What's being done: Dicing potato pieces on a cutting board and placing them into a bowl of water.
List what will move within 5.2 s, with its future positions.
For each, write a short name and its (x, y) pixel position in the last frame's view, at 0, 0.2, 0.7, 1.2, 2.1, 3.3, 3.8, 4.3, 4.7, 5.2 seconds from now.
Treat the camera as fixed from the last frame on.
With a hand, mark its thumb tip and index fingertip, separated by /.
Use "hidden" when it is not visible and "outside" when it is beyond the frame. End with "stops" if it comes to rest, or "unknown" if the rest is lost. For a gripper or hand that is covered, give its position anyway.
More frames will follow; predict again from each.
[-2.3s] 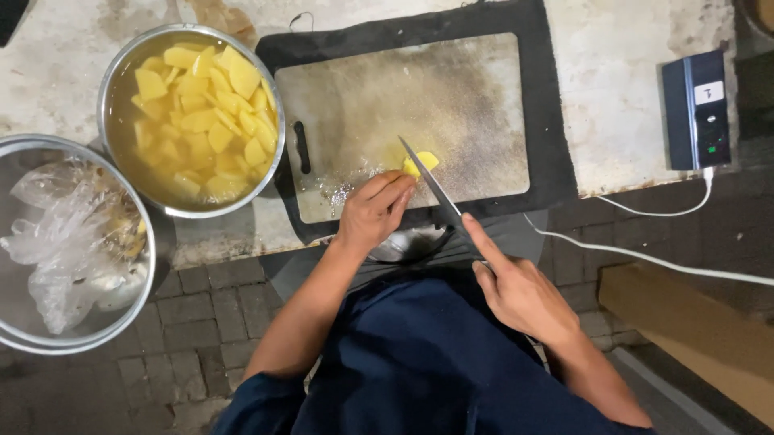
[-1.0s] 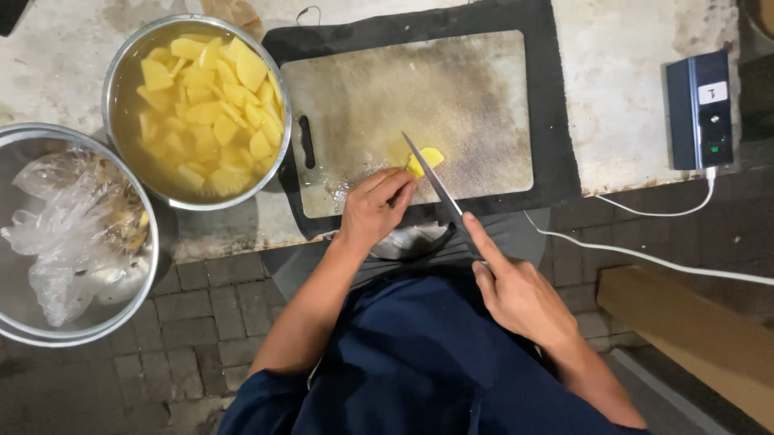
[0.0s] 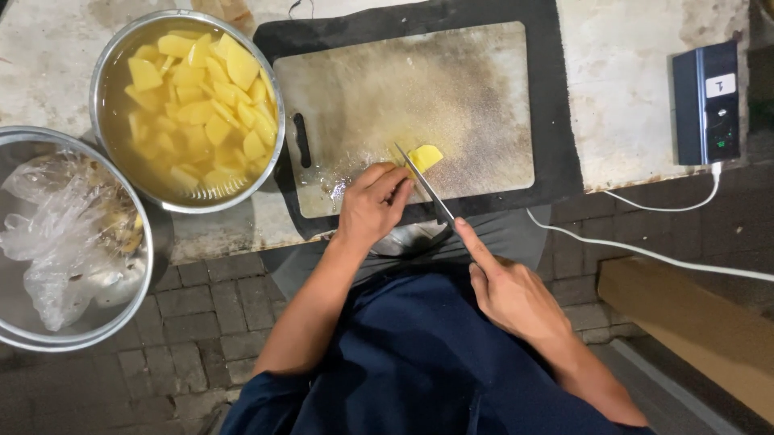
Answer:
kitchen knife with black handle: (443, 211) (441, 212) (438, 209) (481, 209) (459, 213) (448, 231) (443, 226) (444, 227) (441, 218) (441, 219)
left hand: (410, 178)/(411, 175) (408, 177)/(409, 175) (406, 180)/(408, 180) (403, 179)/(408, 158) (409, 177)/(425, 160) (192, 154)/(164, 91) (252, 166)/(165, 73) (215, 164)/(137, 88) (240, 191)/(165, 97) (189, 141)/(178, 122)
right hand: (477, 272)/(458, 219) (475, 272)/(456, 219) (470, 268)/(449, 215) (505, 273)/(495, 215) (493, 273)/(476, 222) (468, 275)/(459, 216) (466, 275)/(456, 216) (465, 274)/(459, 213) (460, 268)/(454, 209) (461, 268)/(455, 208)

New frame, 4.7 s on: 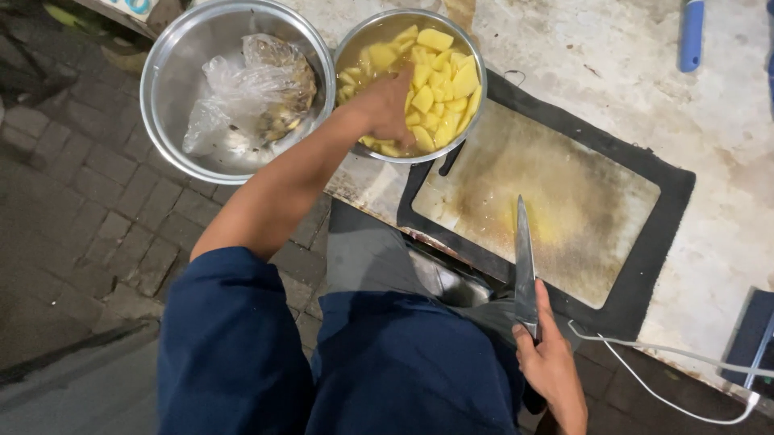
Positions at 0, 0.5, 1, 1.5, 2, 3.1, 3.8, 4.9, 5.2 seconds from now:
kitchen knife with black handle: (526, 278) (525, 278) (525, 278) (525, 277) (551, 280) (537, 265) (545, 260) (541, 258) (535, 262)
peeled potato piece: hidden hidden hidden hidden (514, 209) (528, 209) stops
left hand: (404, 153)/(410, 60) (414, 97)/(411, 81) (417, 71)/(411, 75) (384, 78)/(397, 55) (528, 201)/(528, 207) (525, 218)/(530, 208) (523, 216)/(527, 209) (519, 214)/(526, 211) (513, 210)/(520, 210)
right hand: (519, 326)/(540, 279) (519, 327)/(540, 279) (519, 327)/(539, 279) (520, 325)/(540, 278) (541, 329)/(565, 288) (538, 323)/(544, 280) (546, 321)/(552, 277) (544, 315)/(549, 268) (541, 324)/(544, 277)

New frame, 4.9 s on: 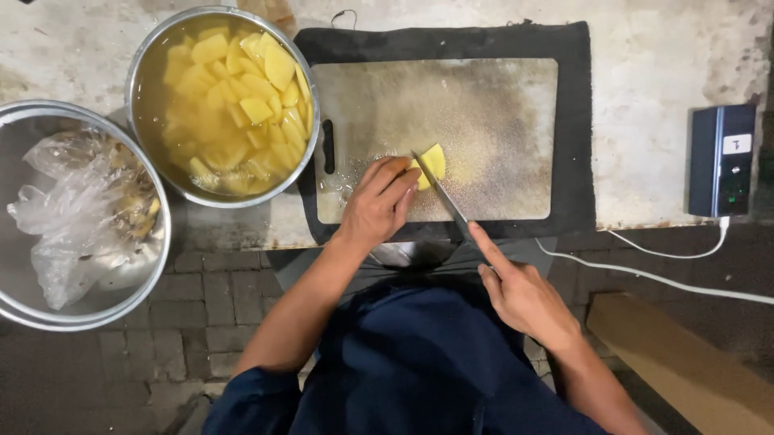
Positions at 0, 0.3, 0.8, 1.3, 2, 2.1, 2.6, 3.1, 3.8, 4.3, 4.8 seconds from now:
kitchen knife with black handle: (458, 217) (456, 223) (453, 218) (453, 215) (450, 220) (449, 217) (466, 229) (491, 235) (487, 232) (471, 230) (470, 234)
peeled potato piece: (426, 167) (426, 167) (426, 166) (431, 167) (430, 162) (431, 163) (430, 167) (433, 172) (430, 173) (425, 180) (420, 186)
left hand: (417, 184)/(423, 176) (411, 181)/(418, 177) (412, 181)/(419, 176) (410, 181)/(414, 177) (410, 180)/(416, 177) (410, 179)/(416, 177) (408, 178)/(414, 152) (416, 186)/(442, 153) (420, 195)/(443, 148) (422, 196)/(436, 168) (425, 200)/(426, 176)
right hand: (485, 274)/(470, 224) (488, 282)/(472, 233) (482, 277)/(464, 227) (486, 277)/(471, 228) (479, 275)/(460, 228) (481, 272)/(461, 224) (500, 288)/(483, 238) (511, 296)/(504, 242) (506, 293)/(500, 241) (490, 297)/(481, 242) (483, 296)/(482, 238)

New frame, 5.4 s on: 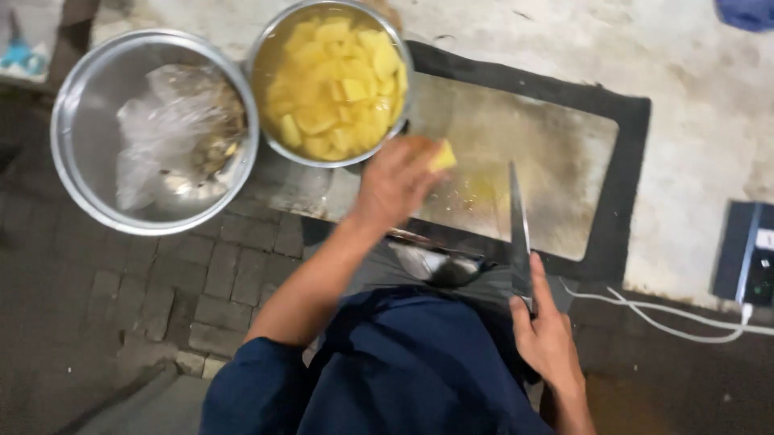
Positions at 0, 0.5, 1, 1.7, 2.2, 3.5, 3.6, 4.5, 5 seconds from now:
kitchen knife with black handle: (521, 248) (489, 245) (487, 251) (489, 253) (518, 244) (512, 226) (510, 224) (506, 232) (515, 233)
peeled potato piece: hidden hidden hidden (342, 68) (480, 196) (494, 182) stops
left hand: (446, 175)/(440, 147) (388, 129)/(350, 33) (364, 116)/(373, 39) (340, 77)/(344, 55) (480, 206)/(489, 194) (489, 198)/(495, 197) (489, 197)/(494, 198) (487, 194)/(489, 196) (485, 196)/(487, 197)
right hand: (517, 301)/(536, 255) (493, 299)/(505, 249) (492, 306)/(502, 258) (494, 307)/(505, 260) (518, 296)/(532, 251) (522, 286)/(519, 237) (518, 280)/(515, 230) (517, 295)/(512, 245) (515, 276)/(514, 220)

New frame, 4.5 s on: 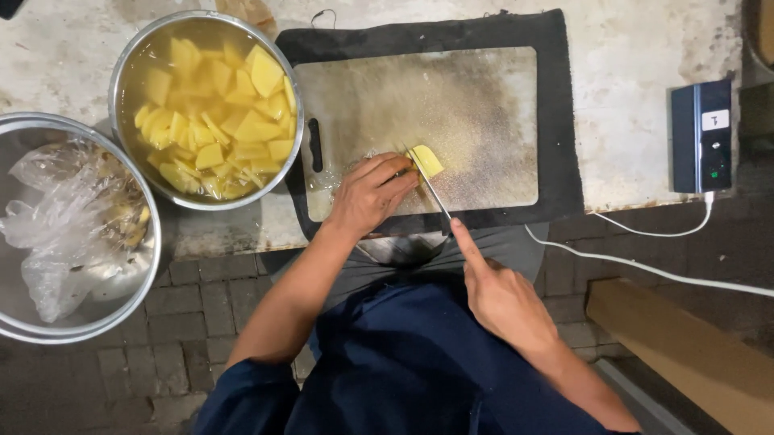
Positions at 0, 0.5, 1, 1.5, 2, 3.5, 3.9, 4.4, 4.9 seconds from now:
kitchen knife with black handle: (444, 211) (451, 213) (443, 214) (442, 216) (436, 210) (467, 237) (446, 240) (379, 240) (452, 208)
peeled potato piece: (422, 163) (421, 162) (421, 165) (421, 165) (419, 164) (428, 173) (411, 179) (263, 118) hidden
left hand: (414, 178)/(417, 180) (413, 181)/(415, 181) (411, 179)/(414, 180) (410, 181)/(413, 181) (407, 179)/(412, 180) (427, 185)/(436, 164) (414, 189)/(413, 164) (274, 129)/(257, 97) (279, 135)/(249, 78)
right hand: (472, 273)/(454, 223) (462, 257)/(447, 198) (472, 278)/(460, 222) (469, 279)/(455, 223) (466, 267)/(446, 217) (481, 271)/(476, 225) (463, 272)/(453, 225) (409, 284)/(392, 221) (461, 257)/(472, 196)

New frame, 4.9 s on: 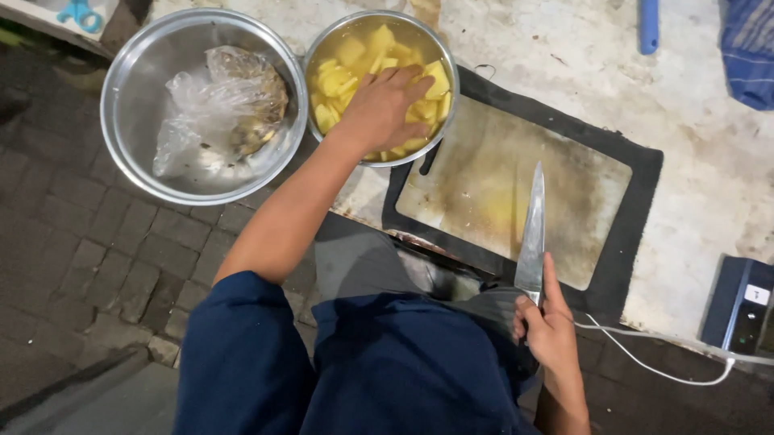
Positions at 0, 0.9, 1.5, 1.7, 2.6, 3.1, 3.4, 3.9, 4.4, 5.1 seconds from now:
kitchen knife with black handle: (531, 254) (499, 262) (505, 258) (516, 254) (500, 251) (503, 251) (517, 253) (542, 259) (539, 253) (534, 250)
peeled potato piece: hidden hidden hidden hidden hidden hidden (395, 95) (505, 200) (517, 203) (514, 198)
left hand: (426, 130)/(430, 79) (413, 83)/(414, 56) (399, 79)/(388, 68) (397, 155)/(420, 98) (374, 65)/(386, 37) (396, 125)/(395, 103) (403, 109)/(401, 84) (515, 211)/(496, 200) (513, 219)/(518, 210) (512, 215)/(516, 211)
right hand: (521, 298)/(552, 253) (500, 307)/(513, 260) (505, 304)/(521, 258) (512, 298)/(534, 254) (499, 297)/(518, 251) (500, 298)/(520, 252) (510, 300)/(535, 255) (535, 304)/(551, 260) (545, 312)/(545, 266) (543, 311)/(540, 262)

